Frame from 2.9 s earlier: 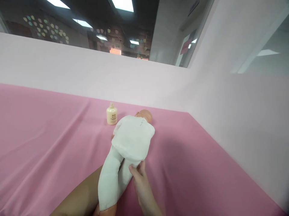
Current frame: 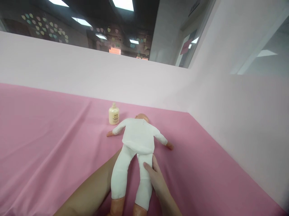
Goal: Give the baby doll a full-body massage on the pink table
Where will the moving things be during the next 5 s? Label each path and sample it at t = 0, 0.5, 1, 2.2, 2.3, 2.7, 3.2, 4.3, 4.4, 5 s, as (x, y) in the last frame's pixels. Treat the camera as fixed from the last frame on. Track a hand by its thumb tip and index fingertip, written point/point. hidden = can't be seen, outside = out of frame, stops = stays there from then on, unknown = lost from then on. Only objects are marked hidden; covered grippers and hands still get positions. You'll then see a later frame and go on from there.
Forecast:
right hand: (144, 160)/(147, 149) (146, 159)/(153, 143) (148, 154)/(140, 137) (144, 143)/(145, 133) (143, 139)/(143, 130) (142, 133)/(143, 126) (156, 133)/(160, 130) (147, 140)/(143, 133) (146, 138)/(143, 130) (149, 135)/(149, 128)

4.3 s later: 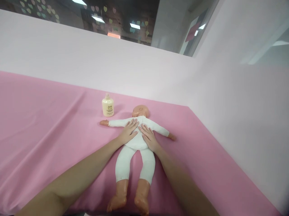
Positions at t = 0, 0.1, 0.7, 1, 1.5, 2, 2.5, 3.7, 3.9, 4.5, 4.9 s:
left hand: (137, 130)/(140, 122) (138, 132)/(141, 124) (136, 128)/(142, 126) (136, 128)/(141, 126) (136, 128)/(141, 126) (138, 135)/(139, 134) (136, 132)/(138, 133) (135, 127)/(138, 126) (136, 127)/(138, 120) (141, 142)/(143, 142) (139, 137)/(140, 139)
right hand: (142, 132)/(138, 126) (141, 131)/(139, 122) (145, 128)/(145, 120) (144, 127)/(145, 120) (144, 127)/(145, 120) (140, 134)/(139, 133) (141, 132)/(138, 132) (141, 128)/(139, 123) (141, 128)/(140, 119) (145, 141)/(142, 144) (144, 132)/(143, 131)

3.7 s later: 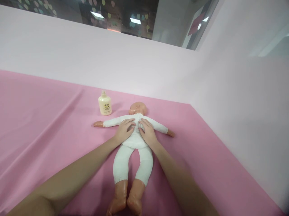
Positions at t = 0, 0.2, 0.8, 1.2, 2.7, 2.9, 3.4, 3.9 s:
left hand: (133, 126)/(136, 125) (134, 126)/(136, 119) (139, 142)/(141, 142) (137, 137)/(138, 139) (136, 125)/(137, 121) (137, 128)/(137, 122) (130, 136)/(133, 129) (133, 124)/(132, 127)
right hand: (140, 128)/(137, 122) (139, 128)/(139, 118) (143, 141)/(141, 144) (143, 132)/(141, 131) (141, 126)/(140, 121) (140, 130)/(141, 123) (146, 137)/(143, 131) (144, 126)/(143, 126)

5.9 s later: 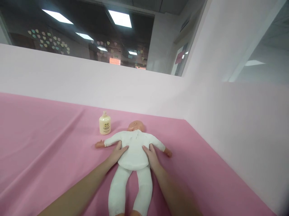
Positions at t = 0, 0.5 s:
left hand: (127, 145)/(126, 143) (128, 141)/(132, 144)

